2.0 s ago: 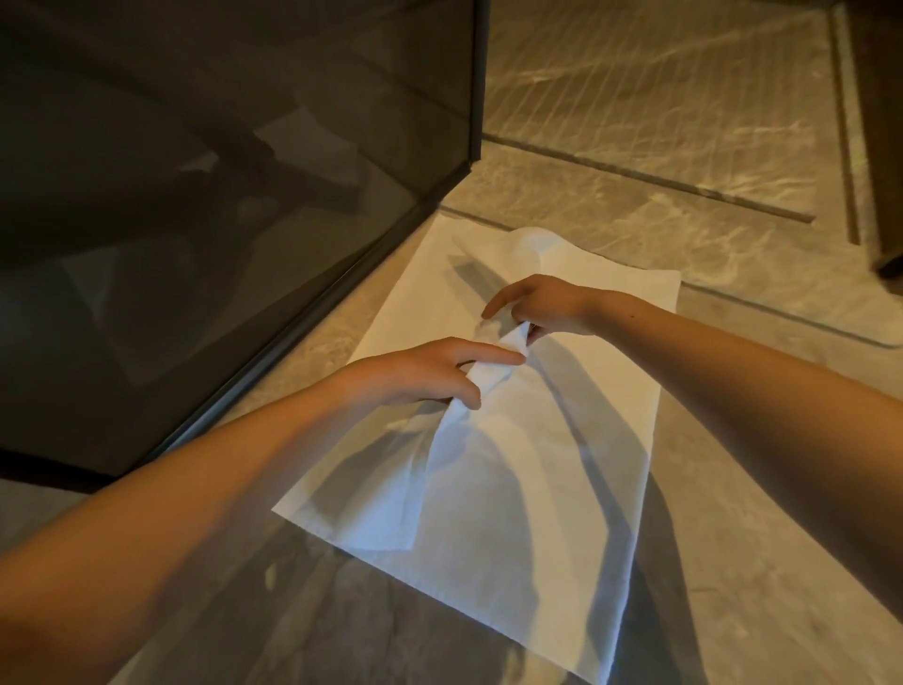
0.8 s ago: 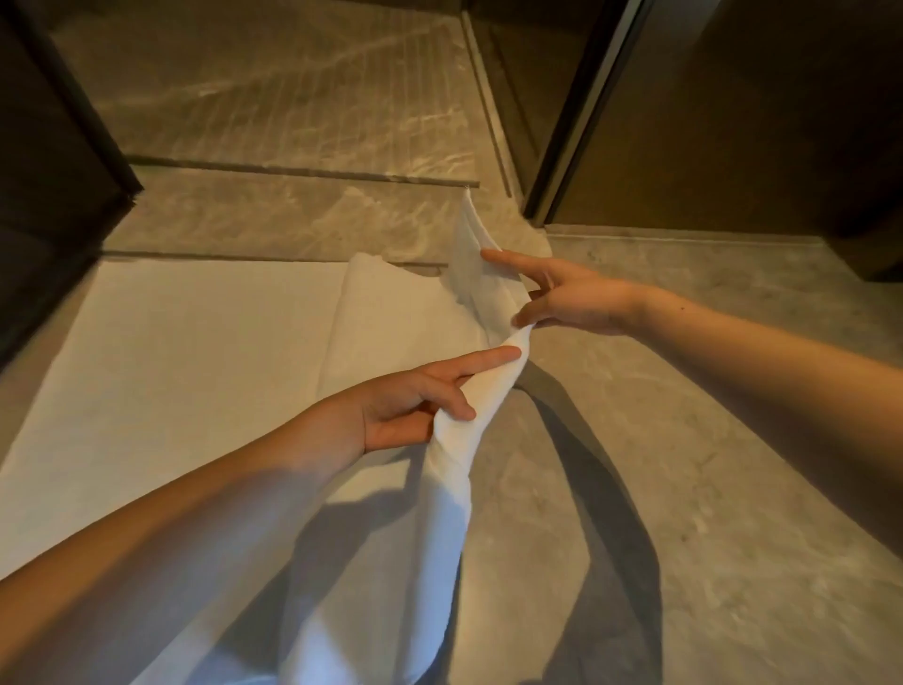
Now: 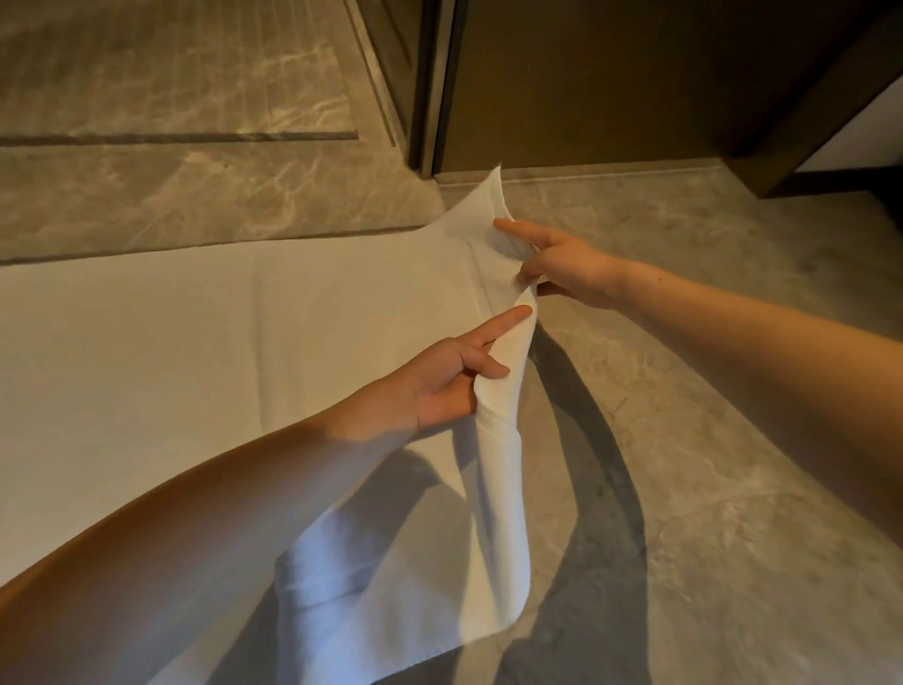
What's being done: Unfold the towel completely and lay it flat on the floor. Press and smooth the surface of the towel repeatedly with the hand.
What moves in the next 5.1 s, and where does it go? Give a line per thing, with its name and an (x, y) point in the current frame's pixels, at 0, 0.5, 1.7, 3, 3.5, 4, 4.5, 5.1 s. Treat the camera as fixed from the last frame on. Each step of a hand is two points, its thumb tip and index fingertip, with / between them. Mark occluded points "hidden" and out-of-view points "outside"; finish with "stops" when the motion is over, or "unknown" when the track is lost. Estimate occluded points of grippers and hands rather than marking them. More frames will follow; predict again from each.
left hand: (504, 381)/(533, 317) (515, 394)/(519, 347) (421, 405)/(423, 359) (505, 509)/(529, 460) (296, 401)/(299, 346) outside outside outside
right hand: (512, 277)/(490, 223) (510, 310)/(502, 273) (575, 437)/(573, 400) (603, 508)/(598, 440) (372, 393)/(364, 345) (28, 357)/(22, 304) (8, 388)/(27, 333) (137, 303)/(143, 262)

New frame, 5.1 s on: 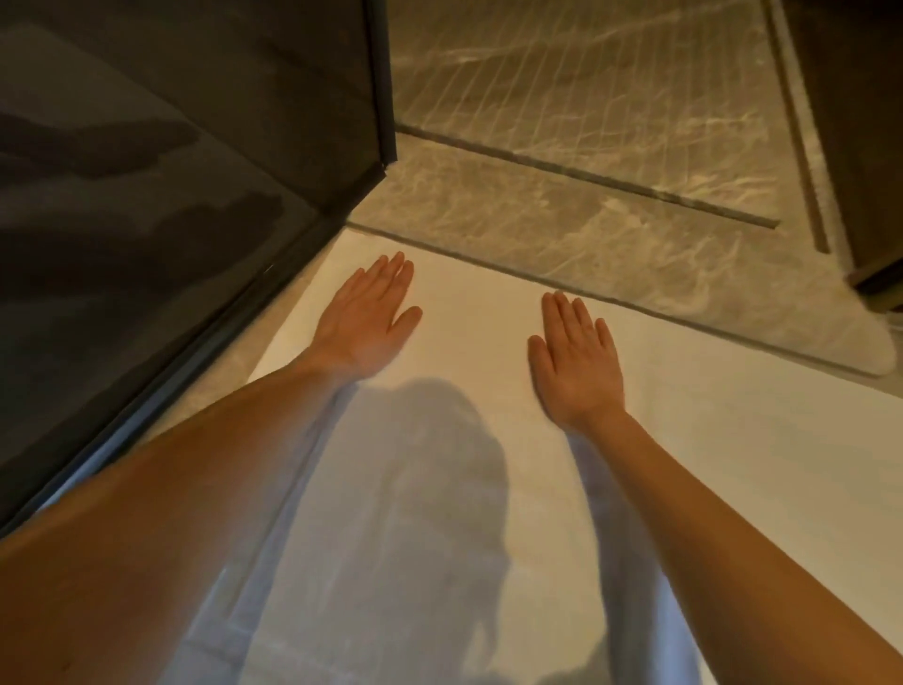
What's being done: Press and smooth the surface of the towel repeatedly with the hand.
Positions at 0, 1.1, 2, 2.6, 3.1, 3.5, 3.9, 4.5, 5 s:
left hand: (415, 308)/(406, 263) (331, 371)/(322, 322) (420, 454)/(425, 391) (300, 516)/(301, 445) (236, 576)/(235, 500) (209, 577)/(211, 502) (299, 645)/(308, 552) (528, 514)/(536, 446) (519, 509)/(526, 445)
right hand: (539, 337)/(553, 297) (582, 352)/(601, 314) (516, 462)/(543, 411) (468, 472)/(501, 417) (366, 579)/(405, 509) (443, 625)/(488, 549) (528, 671)/(560, 589) outside/(699, 649) (608, 514)/(630, 461)

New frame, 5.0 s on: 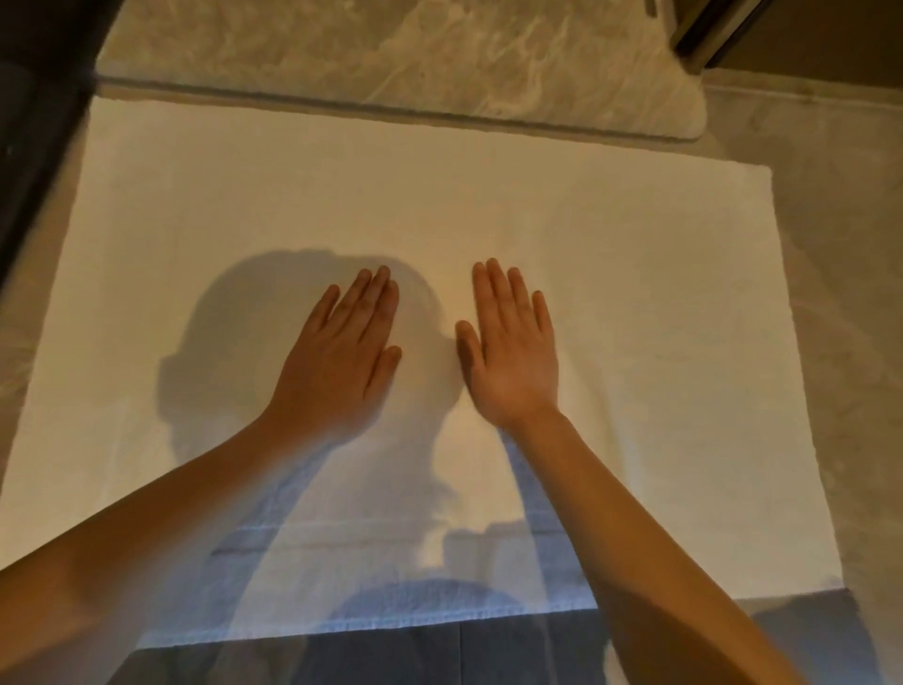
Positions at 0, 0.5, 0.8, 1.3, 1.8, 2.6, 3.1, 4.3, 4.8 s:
left hand: (391, 343)/(387, 286) (393, 344)/(386, 286) (400, 345)/(388, 286) (464, 240)/(468, 190) (466, 237)/(465, 190) (466, 237)/(467, 189) (462, 242)/(465, 192) (517, 366)/(532, 315) (524, 380)/(535, 324)
right hand: (470, 324)/(484, 274) (405, 248)/(414, 196) (500, 227)/(515, 181) (541, 228)/(550, 183) (517, 193)/(524, 148) (671, 201)/(691, 164) (628, 297)/(645, 255) (678, 407)/(700, 366) (562, 423)/(588, 377)

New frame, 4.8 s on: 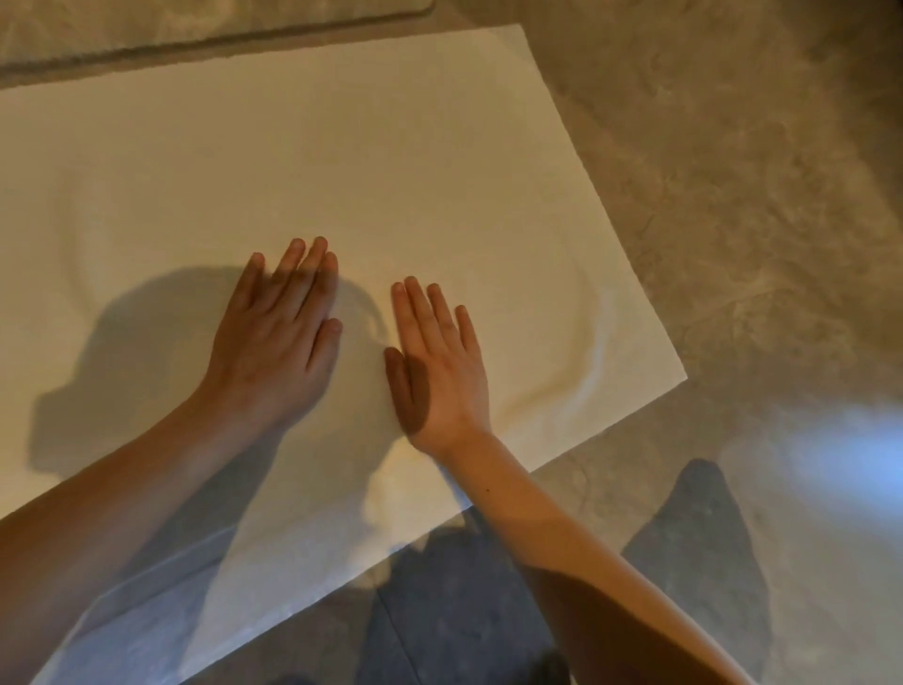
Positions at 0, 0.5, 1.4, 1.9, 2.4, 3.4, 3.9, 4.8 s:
left hand: (335, 318)/(326, 257) (376, 432)/(369, 364) (438, 354)/(431, 290) (430, 358)/(412, 314) (436, 353)/(428, 292) (410, 266)/(392, 203) (309, 310)/(283, 249) (212, 364)/(179, 303)
right hand: (395, 344)/(406, 290) (429, 399)/(431, 338) (578, 314)/(591, 272) (410, 273)/(403, 225) (544, 231)/(556, 188) (514, 189)/(526, 145) (525, 186)/(538, 143) (275, 357)/(270, 296)

